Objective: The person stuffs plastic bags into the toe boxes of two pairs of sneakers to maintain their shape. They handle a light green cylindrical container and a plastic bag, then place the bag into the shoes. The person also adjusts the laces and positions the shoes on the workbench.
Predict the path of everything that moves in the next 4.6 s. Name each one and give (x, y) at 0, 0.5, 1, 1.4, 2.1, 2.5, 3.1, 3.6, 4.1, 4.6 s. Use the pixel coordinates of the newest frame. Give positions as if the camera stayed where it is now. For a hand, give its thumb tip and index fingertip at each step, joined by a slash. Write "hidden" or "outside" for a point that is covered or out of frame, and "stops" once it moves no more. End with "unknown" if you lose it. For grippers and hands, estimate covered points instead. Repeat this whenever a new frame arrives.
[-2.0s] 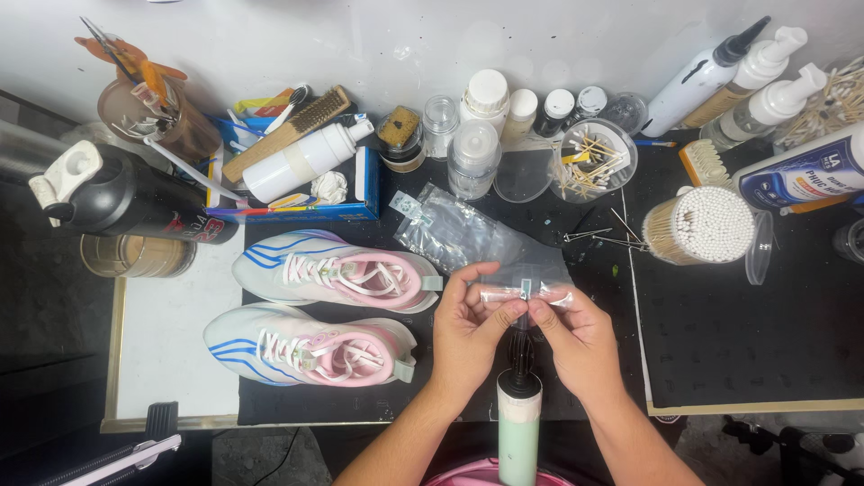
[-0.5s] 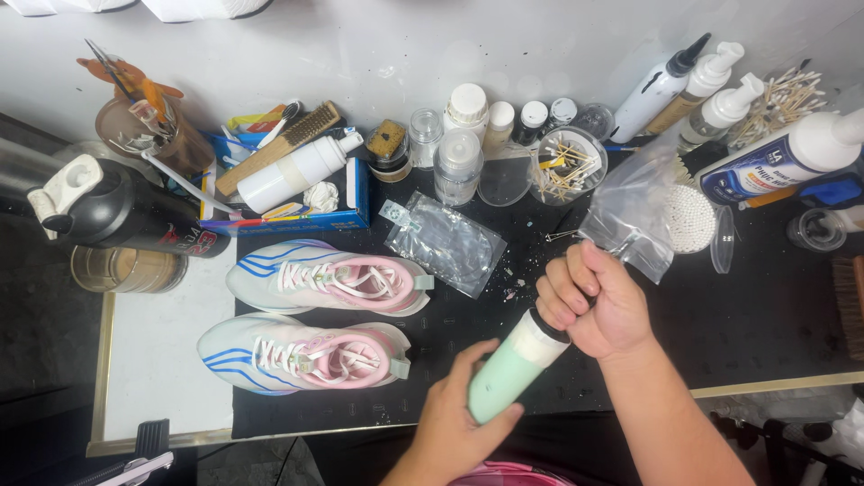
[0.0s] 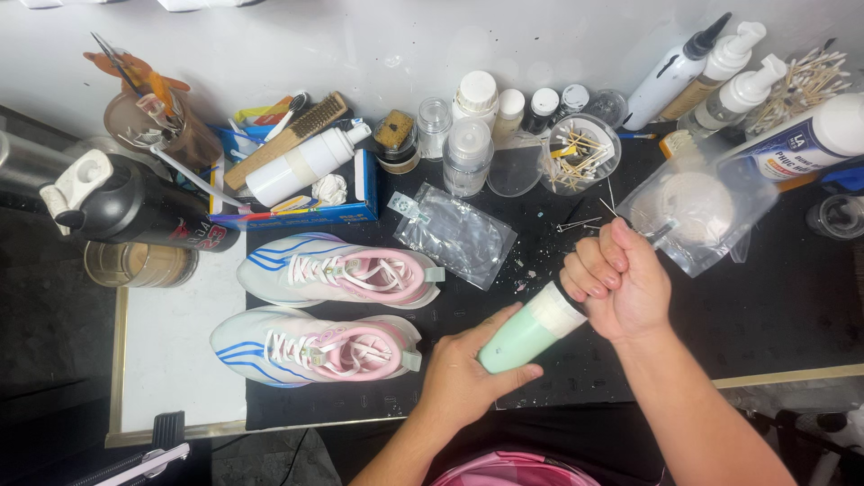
light green hand pump: (548, 316) (536, 324) (555, 301) (548, 304) (541, 340) (538, 336) (538, 335) (523, 328) (525, 339) (528, 334)
clear inflatable plastic bag: (699, 205) (667, 198) (717, 172) (689, 181) (786, 183) (716, 207) (780, 204) (643, 228) (687, 218) (641, 218)
left hand: (535, 376)/(515, 311) (530, 377)/(515, 315) (542, 359)/(528, 294) (534, 360)/(523, 299) (527, 391)/(517, 328) (526, 390)/(515, 331) (524, 387)/(511, 327) (517, 378)/(491, 315) (526, 380)/(492, 320) (531, 381)/(495, 318)
right hand: (622, 229)/(630, 274) (604, 226)/(610, 268) (659, 193)/(656, 240) (635, 206)/(629, 249) (716, 202)/(699, 248) (653, 223)/(654, 258) (681, 210)/(666, 255) (626, 269)/(601, 204) (691, 221)/(665, 177) (611, 244)/(605, 280)

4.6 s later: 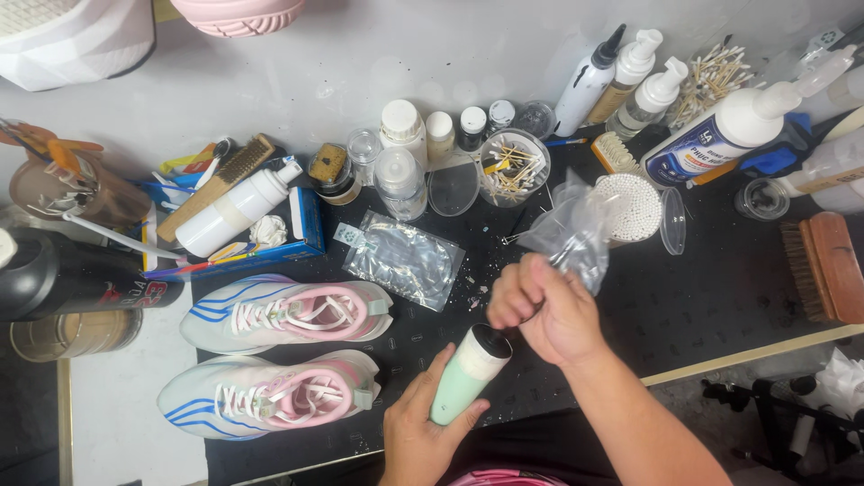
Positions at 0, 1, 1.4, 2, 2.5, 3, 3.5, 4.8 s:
light green hand pump: (477, 360) (444, 368) (462, 373) (502, 312) (420, 345) stops
clear inflatable plastic bag: (570, 236) (509, 234) (538, 242) (649, 251) (573, 273) (451, 279) (438, 304) (324, 328)
white and pink sneaker with blue stripes: (285, 313) (285, 313) (285, 313) (285, 313) (285, 313) (258, 324) (251, 326) (234, 336)
left hand: (488, 405)/(448, 345) (474, 370)/(442, 331) (491, 381)/(457, 344) (510, 346)/(487, 281) (489, 427)/(486, 380) (340, 313)/(311, 308) (326, 325)/(320, 310) (169, 385)/(159, 344)
right hand: (545, 264)/(545, 298) (567, 300)/(511, 234) (537, 257)/(534, 211) (640, 276)/(663, 232) (594, 308)/(596, 275) (478, 295)/(489, 269) (464, 345)/(464, 275) (339, 359)/(314, 303)

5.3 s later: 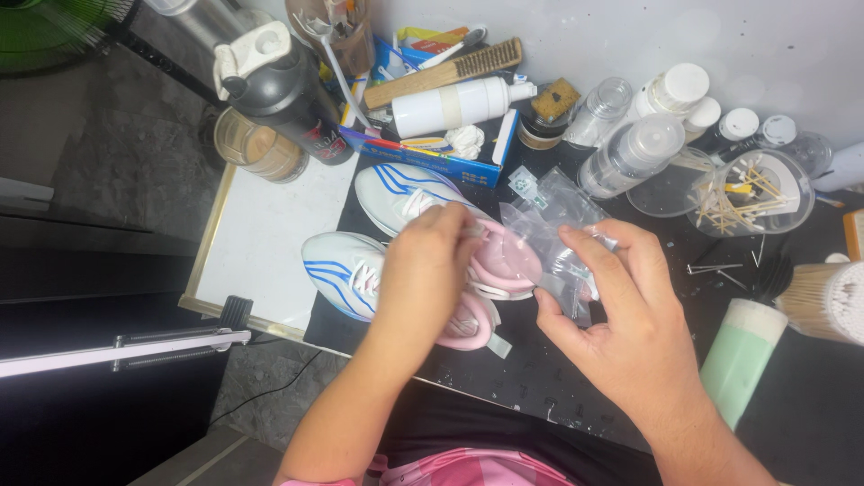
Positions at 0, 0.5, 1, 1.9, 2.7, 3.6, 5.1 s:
clear inflatable plastic bag: (547, 263) (543, 260) (508, 264) (502, 269) (506, 277) hidden hidden
flat clear plastic bag: hidden hidden hidden hidden hidden (645, 228) (700, 242)
white and pink sneaker with blue stripes: (450, 227) (444, 229) (437, 232) (450, 230) (464, 243) (547, 287) (528, 275)
left hand: (477, 241)/(466, 227) (475, 250)/(479, 226) (464, 235)/(452, 230) (478, 242)/(463, 228) (488, 256)/(461, 258) (482, 299)/(488, 233) (475, 301)/(507, 224)
right hand: (541, 296)/(565, 234) (539, 293)/(566, 230) (502, 289)/(512, 239) (519, 284)/(519, 256) (510, 277)/(518, 244) (601, 332)/(610, 287) (555, 293)/(541, 245)

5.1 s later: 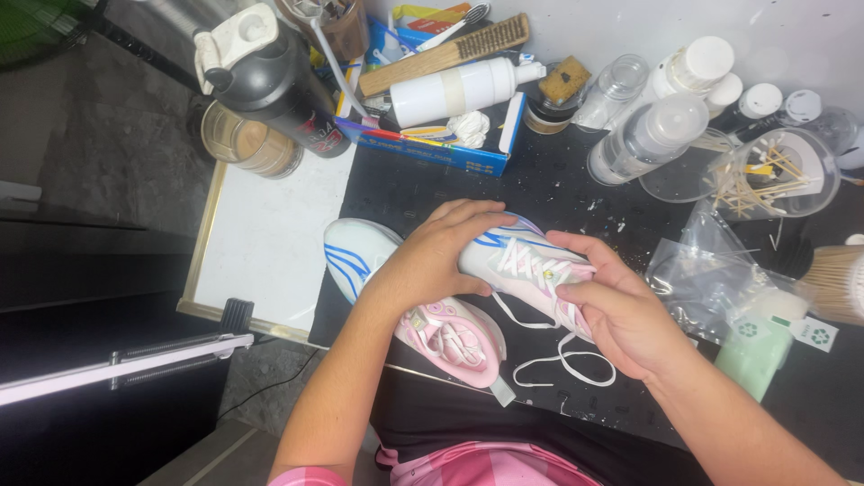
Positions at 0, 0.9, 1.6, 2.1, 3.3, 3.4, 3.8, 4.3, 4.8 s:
white and pink sneaker with blue stripes: (537, 274) (550, 274) (564, 275) (567, 269) (532, 250) (537, 248) (541, 251) (537, 251) (533, 249)
left hand: (480, 300)/(512, 219) (507, 304)/(537, 227) (507, 294)/(502, 200) (490, 279)/(495, 204) (617, 301)/(631, 268) (616, 299)/(625, 277) (571, 299)/(577, 271) (583, 330)/(591, 309) (597, 291)/(611, 271)
right hand: (565, 291)/(549, 239) (570, 316)/(580, 262) (652, 289)/(652, 230) (697, 274)/(686, 241) unknown

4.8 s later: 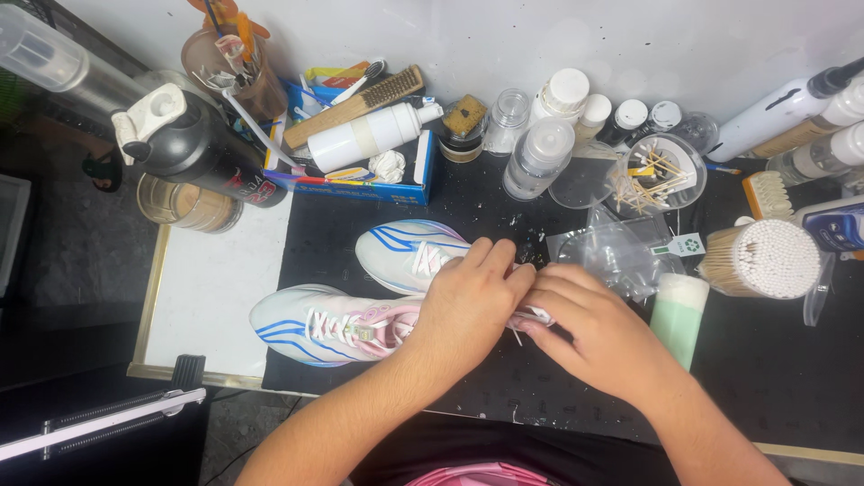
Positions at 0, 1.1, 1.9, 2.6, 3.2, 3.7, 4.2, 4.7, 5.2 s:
light green hand pump: (679, 304) (679, 304) (679, 304) (679, 304) (722, 309) (723, 321) (759, 362) (761, 357) (796, 337)
clear inflatable plastic bag: (610, 254) (610, 254) (610, 254) (610, 254) (610, 254) (621, 232) (753, 246) (743, 300) (735, 308)
white and pink sneaker with blue stripes: (452, 267) (441, 279) (459, 279) (359, 250) (398, 239) stops
white and pink sneaker with blue stripes: (352, 328) (352, 328) (369, 332) (428, 342) (515, 326) (507, 331) stops
left hand: (510, 296)/(517, 277) (505, 311)/(500, 296) (307, 291)/(285, 277) (360, 302)/(341, 297) (483, 301)/(466, 287) (642, 286)/(656, 241) (707, 244)/(709, 236) (721, 309)/(721, 245) (683, 321)/(704, 267)
right hand: (531, 328)/(521, 301) (513, 347)/(512, 308) (533, 327)/(532, 297) (446, 283)/(432, 250) (701, 306)/(720, 296) (719, 316)/(765, 278) (789, 355)/(760, 314) (759, 353)/(722, 314) (740, 339)/(724, 296)

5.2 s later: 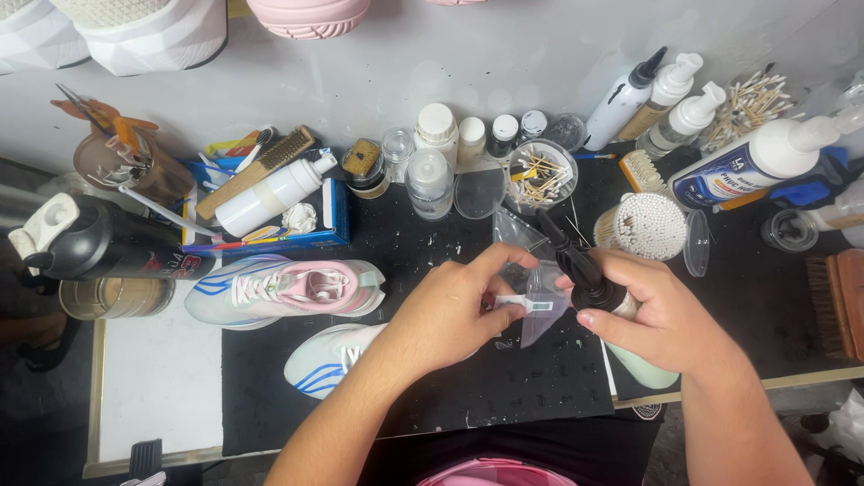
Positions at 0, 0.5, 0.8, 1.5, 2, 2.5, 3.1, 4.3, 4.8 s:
light green hand pump: (614, 308) (610, 327) (570, 311) (570, 346) (514, 416) (503, 418) (503, 418) (507, 428) (517, 418)
clear inflatable plastic bag: (540, 297) (598, 251) (573, 240) (574, 245) (547, 219) (551, 235) (547, 267) (533, 267) (560, 262)
left hand: (523, 314)/(530, 265) (530, 282)/(512, 269) (533, 290)/(517, 291) (509, 282)/(509, 280) (505, 286)/(508, 286) (498, 300)/(499, 294) (490, 318)/(492, 311) (499, 343)/(496, 335) (482, 370)/(478, 334)
right hand: (581, 318)/(565, 284) (576, 323)/(620, 289) (522, 317)/(559, 292) (581, 300)/(563, 298) (525, 353)/(507, 331) (527, 318)/(552, 284) (505, 322)/(506, 309) (522, 351)/(524, 320) (543, 318)/(516, 316)

